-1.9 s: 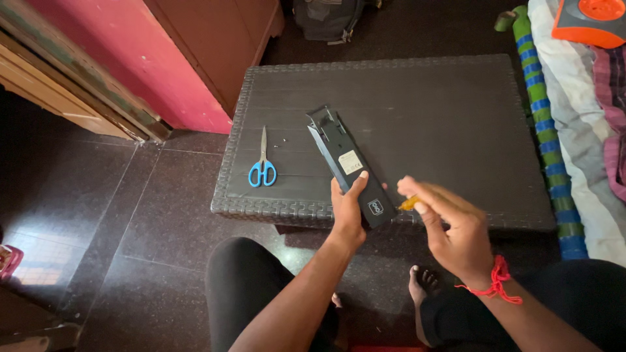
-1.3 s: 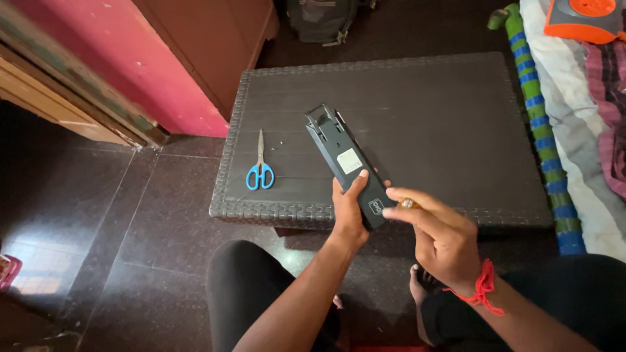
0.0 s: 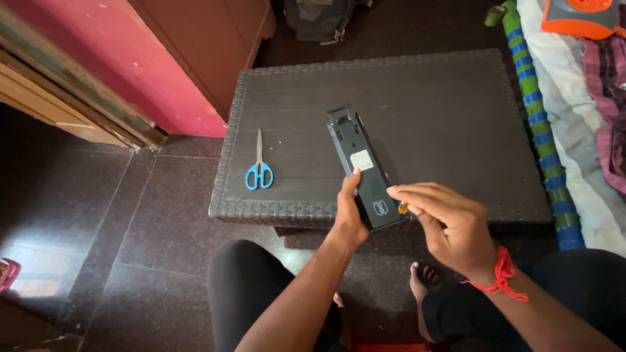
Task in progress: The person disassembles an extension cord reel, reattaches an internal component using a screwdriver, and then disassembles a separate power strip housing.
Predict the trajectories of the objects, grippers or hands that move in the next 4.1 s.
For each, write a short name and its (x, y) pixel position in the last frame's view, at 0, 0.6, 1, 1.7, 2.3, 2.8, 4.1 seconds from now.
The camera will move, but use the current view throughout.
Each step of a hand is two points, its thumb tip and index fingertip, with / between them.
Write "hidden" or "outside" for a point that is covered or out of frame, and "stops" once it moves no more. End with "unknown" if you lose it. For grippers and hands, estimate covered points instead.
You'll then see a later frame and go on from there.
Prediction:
black plastic housing with green circuit board: (364, 168) (359, 172) (376, 165) (394, 154) (394, 147) stops
white cover with orange panel: (340, 156) (333, 165) (354, 181) (352, 186) (344, 179) (336, 177) (336, 177)
dark gray rectangular battery: hidden hidden (369, 183) (359, 185) (348, 179) stops
yellow screwdriver: (403, 208) (414, 220) (417, 224) (447, 223) (474, 221) stops
left hand: (353, 170)/(375, 174) (343, 178)/(359, 175) (351, 183)/(359, 182) (359, 189)/(352, 188) (354, 197)/(326, 176) (361, 200)/(335, 173) (363, 204)/(334, 174)
right hand: (409, 202)/(395, 191) (372, 213)/(386, 173) (397, 177)/(390, 189) (421, 177)/(439, 169) (413, 189)/(424, 173) (418, 185)/(421, 178) (417, 186)/(433, 161)

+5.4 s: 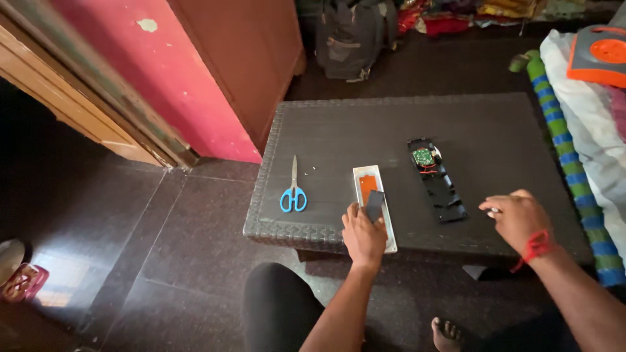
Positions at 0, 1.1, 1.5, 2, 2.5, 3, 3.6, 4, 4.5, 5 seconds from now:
black plastic housing with green circuit board: (436, 180) (436, 180) (436, 180) (430, 189) (435, 219) (434, 229) (431, 261) (438, 263) (440, 262) (470, 275)
dark gray rectangular battery: (375, 204) (457, 212) (445, 218) (450, 216) (472, 273) (496, 250) (489, 258) (470, 284) (509, 277) (481, 278)
left hand: (381, 220)/(366, 210) (413, 253)/(389, 218) (396, 230)/(375, 205) (410, 219)/(401, 210) (436, 215)/(439, 197) (406, 218)/(437, 201) (397, 254)/(432, 231) (431, 263)/(432, 238) (403, 245)/(437, 238) (449, 267)/(460, 253)
right hand: (490, 212)/(480, 206) (446, 221)/(458, 210) (431, 229)/(457, 211) (435, 224)/(451, 224) (449, 268)/(458, 277) (522, 226)/(477, 228) (490, 266)/(480, 241) (472, 294)/(472, 258) (492, 270)/(488, 268) (472, 280)/(469, 261)

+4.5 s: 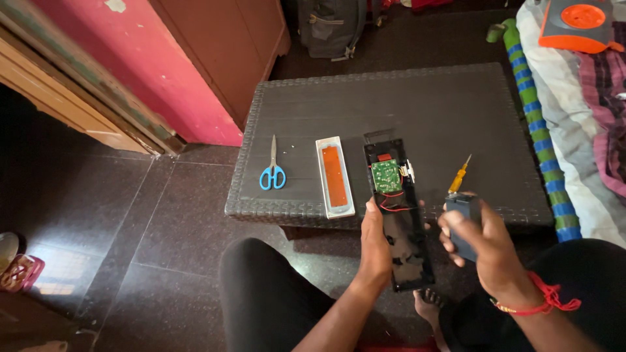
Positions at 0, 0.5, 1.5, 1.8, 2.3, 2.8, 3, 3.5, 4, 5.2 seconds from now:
black plastic housing with green circuit board: (399, 213) (422, 222) (410, 224) (404, 223) (406, 222) (401, 216) (400, 216) (404, 216) (404, 218) (397, 219)
dark gray rectangular battery: (464, 225) (436, 226) (469, 217) (455, 223) (460, 222) (431, 227) (428, 228) (433, 226) (432, 229) (405, 230)
left hand: (369, 201)/(402, 195) (408, 218)/(421, 206) (402, 212)/(411, 208) (396, 213)/(407, 208) (395, 208)/(406, 206) (387, 215)/(395, 194) (395, 217)/(396, 198) (405, 228)/(400, 197) (382, 208)/(399, 196) (390, 207)/(395, 199)
right hand: (448, 220)/(446, 219) (429, 229)/(427, 211) (439, 219)/(436, 218) (430, 225)/(427, 225) (455, 211)/(434, 204) (418, 233)/(427, 199) (416, 231)/(429, 200) (422, 230)/(435, 199) (416, 234)/(433, 199) (428, 230)/(412, 234)

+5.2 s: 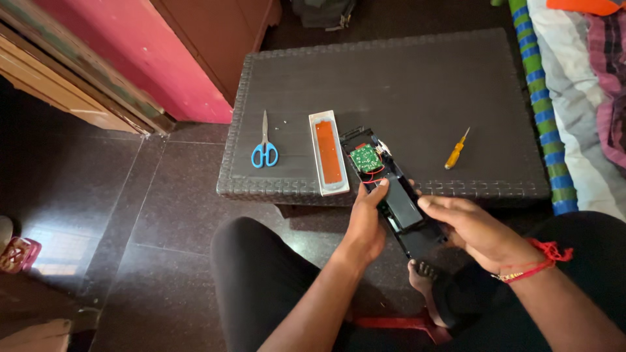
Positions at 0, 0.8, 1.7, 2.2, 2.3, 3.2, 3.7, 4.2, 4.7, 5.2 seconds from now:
black plastic housing with green circuit board: (393, 193) (396, 190) (401, 193) (404, 192) (402, 191) (398, 204) (403, 211) stops
dark gray rectangular battery: (402, 204) (404, 212) (408, 216) (413, 220) (410, 216) (403, 231) (406, 237) stops
left hand: (386, 181)/(391, 173) (401, 191)/(400, 172) (403, 190)/(405, 171) (396, 188)/(405, 171) (394, 186)/(400, 170) (395, 204)/(402, 192) (397, 207)/(406, 197) (396, 208)/(407, 194) (391, 208)/(404, 191) (391, 209)/(407, 191)
right hand: (425, 204)/(409, 208) (406, 211)/(396, 216) (407, 211)/(398, 219) (416, 207)/(429, 210) (420, 199)/(435, 184) (427, 192)/(438, 189) (422, 202)/(438, 194) (412, 211)/(409, 204) (416, 208)/(413, 203) (412, 214)/(409, 205)

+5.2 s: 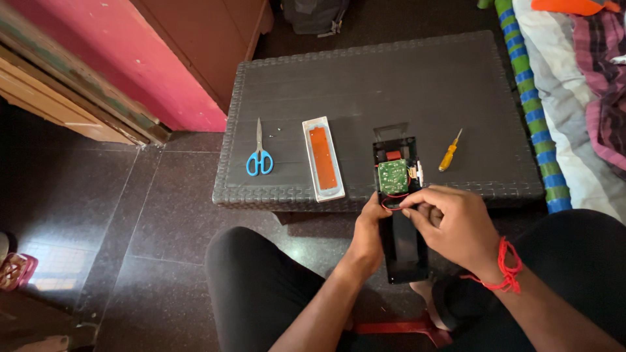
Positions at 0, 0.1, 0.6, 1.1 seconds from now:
right hand: (407, 213)/(403, 205) (407, 211)/(406, 205) (412, 210)/(409, 206) (417, 212)/(420, 213)

